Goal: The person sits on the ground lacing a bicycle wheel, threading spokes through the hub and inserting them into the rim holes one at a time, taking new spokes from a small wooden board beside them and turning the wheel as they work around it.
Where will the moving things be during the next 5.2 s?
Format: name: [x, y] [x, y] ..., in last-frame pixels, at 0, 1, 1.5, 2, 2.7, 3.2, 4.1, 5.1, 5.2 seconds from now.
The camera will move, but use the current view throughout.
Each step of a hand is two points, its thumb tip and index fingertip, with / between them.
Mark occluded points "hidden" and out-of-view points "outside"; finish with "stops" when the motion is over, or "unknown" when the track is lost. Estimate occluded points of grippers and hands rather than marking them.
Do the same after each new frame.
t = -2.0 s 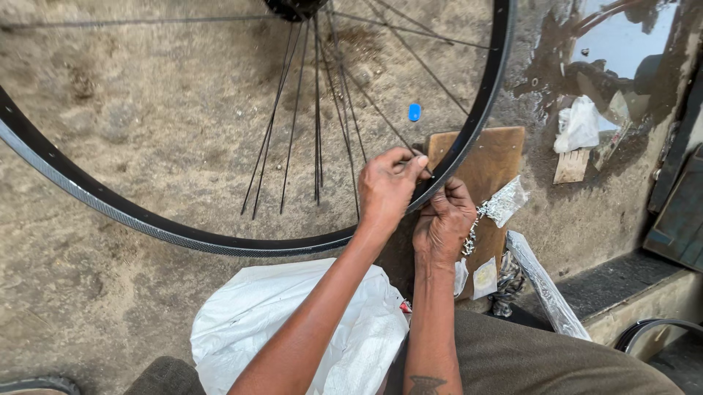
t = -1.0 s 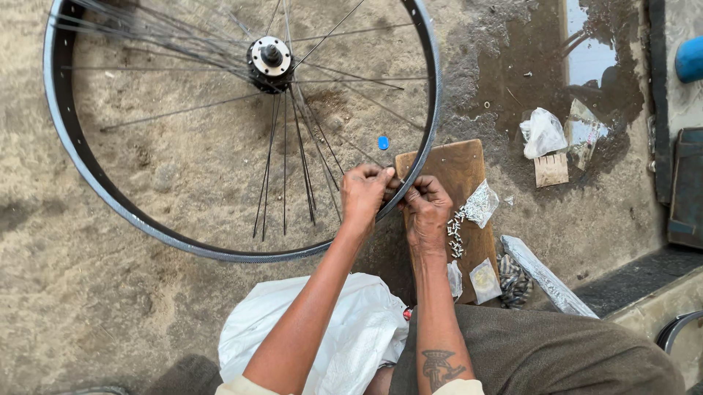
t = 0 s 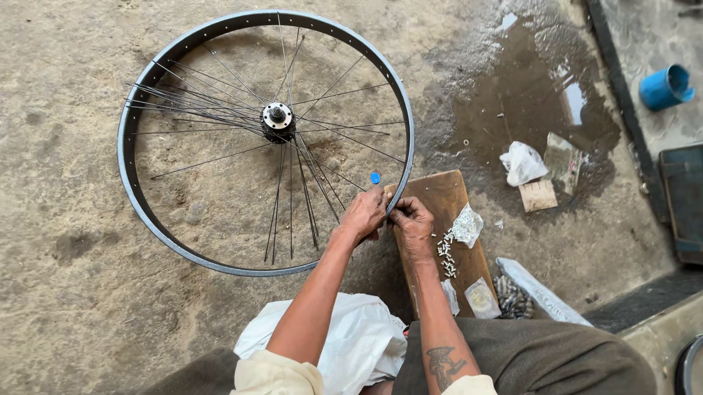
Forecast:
left hand: [392, 189]/[382, 198] [389, 199]/[381, 207] [387, 195]/[382, 201] [388, 200]/[383, 212] [387, 199]/[384, 200] [385, 196]/[384, 198] [386, 194]/[382, 193] [328, 198]/[323, 209] [330, 207]/[326, 218]
right hand: [390, 208]/[393, 206] [390, 212]/[392, 206] [391, 206]/[393, 203] [388, 210]/[390, 209] [440, 239]/[440, 228] [428, 235]/[431, 228] [380, 233]/[377, 225] [358, 246]/[351, 237] [358, 247]/[352, 236]

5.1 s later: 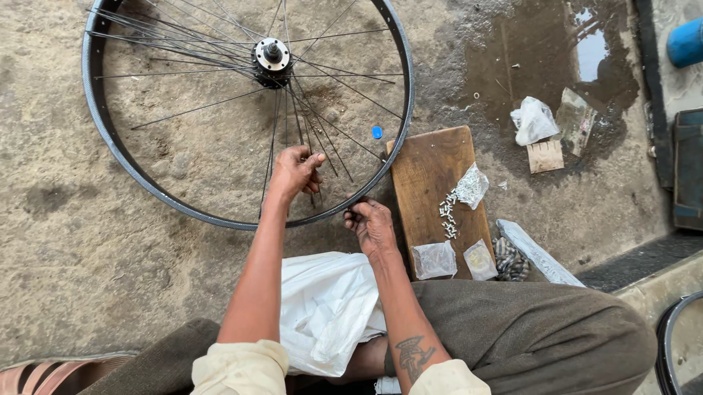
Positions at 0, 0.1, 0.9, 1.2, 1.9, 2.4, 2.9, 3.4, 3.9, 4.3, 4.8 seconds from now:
black bicycle wheel with hub and spokes: [259, 68] [260, 70] [264, 69] [274, 68] [263, 72] [268, 84] stops
left hand: [326, 153]/[320, 165] [328, 164]/[323, 175] [349, 168]/[346, 181] [353, 156]/[349, 166] [353, 177]/[350, 172] [361, 181]/[357, 177] [366, 179]/[361, 180] stops
right hand: [356, 205]/[349, 196] [356, 206]/[351, 195] [379, 199]/[377, 194] [383, 188]/[384, 179] [368, 187]/[373, 185] [374, 191]/[381, 187] stops

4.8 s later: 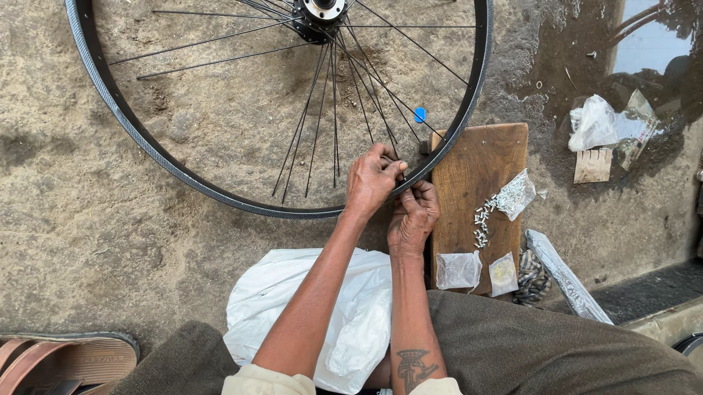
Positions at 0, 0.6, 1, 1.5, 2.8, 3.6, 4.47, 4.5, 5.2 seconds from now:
black bicycle wheel with hub and spokes: [300, 31] [299, 17] [299, 15] [299, 16] [294, 17] [295, 16] [292, 17] [292, 16] [295, 6]
left hand: [403, 165]/[394, 161] [393, 173]/[399, 153] [401, 174]/[395, 168] [399, 172]/[396, 168] [397, 174]/[391, 165] [397, 170]/[390, 164] [402, 170]/[390, 168] [402, 170]/[392, 167] [388, 157]/[377, 156]
right hand: [406, 186]/[412, 182] [400, 184]/[406, 181] [399, 181]/[404, 177] [398, 185]/[405, 181] [398, 181]/[397, 179] [398, 179]/[395, 178] [396, 179]/[394, 178] [396, 178]/[393, 179] [392, 168]/[395, 165]

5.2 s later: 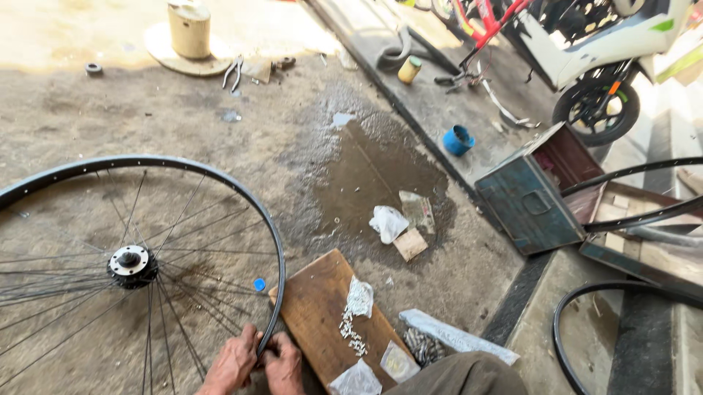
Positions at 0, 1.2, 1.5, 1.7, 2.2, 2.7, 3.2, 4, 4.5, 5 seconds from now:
left hand: [261, 334]/[253, 339] [266, 325]/[259, 328] [264, 329]/[258, 328] [263, 329]/[256, 333] [200, 251]/[196, 246] [145, 251]/[139, 251] [155, 248]/[129, 247] [119, 302]/[121, 296] [143, 314]/[147, 321] [198, 327]/[208, 335]
right hand: [259, 343]/[260, 340] [254, 338]/[259, 327] [255, 339]/[260, 326] [262, 335]/[259, 325] [259, 342]/[270, 330] [285, 301]/[295, 289] [284, 282]/[294, 273] [256, 299]/[255, 291] [194, 309]/[190, 296] [196, 303]/[191, 298]

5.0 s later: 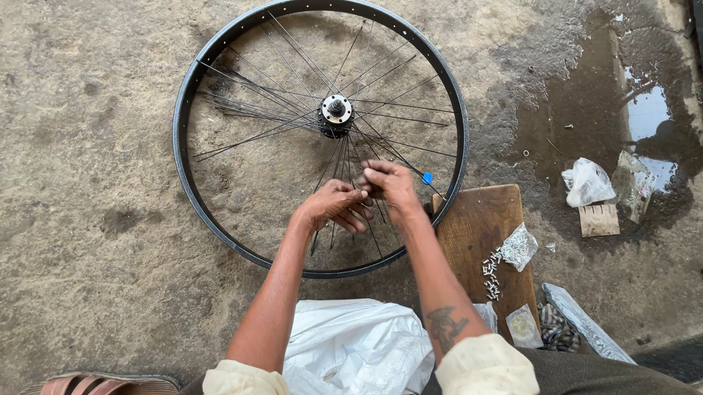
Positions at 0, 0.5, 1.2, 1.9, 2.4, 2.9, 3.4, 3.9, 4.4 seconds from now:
left hand: [364, 192]/[368, 202] [370, 180]/[377, 191] [400, 211]/[388, 222] [408, 217]/[409, 224] [409, 215]/[409, 222] [413, 215]/[414, 223] stops
right hand: [368, 170]/[365, 164] [379, 219]/[381, 226] [400, 239]/[399, 232] [487, 272]/[493, 262] [488, 267]/[495, 265] [452, 246]/[451, 240] [435, 240]/[439, 236] [427, 244]/[429, 241] [426, 241]/[429, 238]

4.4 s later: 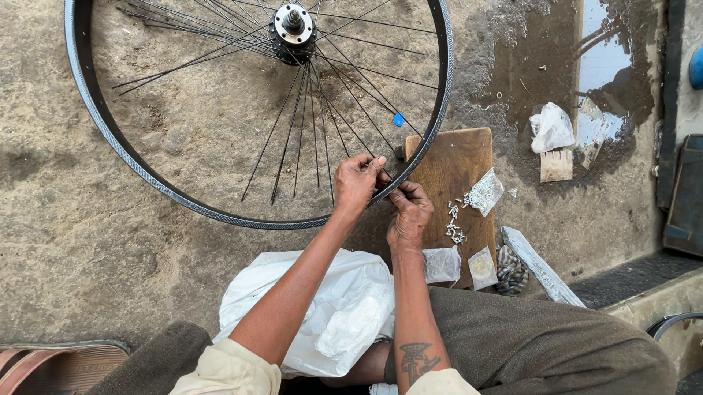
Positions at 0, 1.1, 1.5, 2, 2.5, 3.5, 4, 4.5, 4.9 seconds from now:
left hand: [383, 158]/[385, 169] [379, 161]/[364, 163] [385, 173]/[376, 169] [390, 166]/[377, 167] [388, 169]/[377, 170] [391, 165]/[380, 164] [395, 160]/[384, 164] stops
right hand: [394, 185]/[396, 182] [390, 185]/[394, 181] [384, 184]/[389, 181] [386, 179]/[390, 178] [386, 177]/[390, 177] [448, 195]/[452, 190] [440, 195]/[444, 196] [387, 193]/[389, 182] [390, 187]/[387, 181]

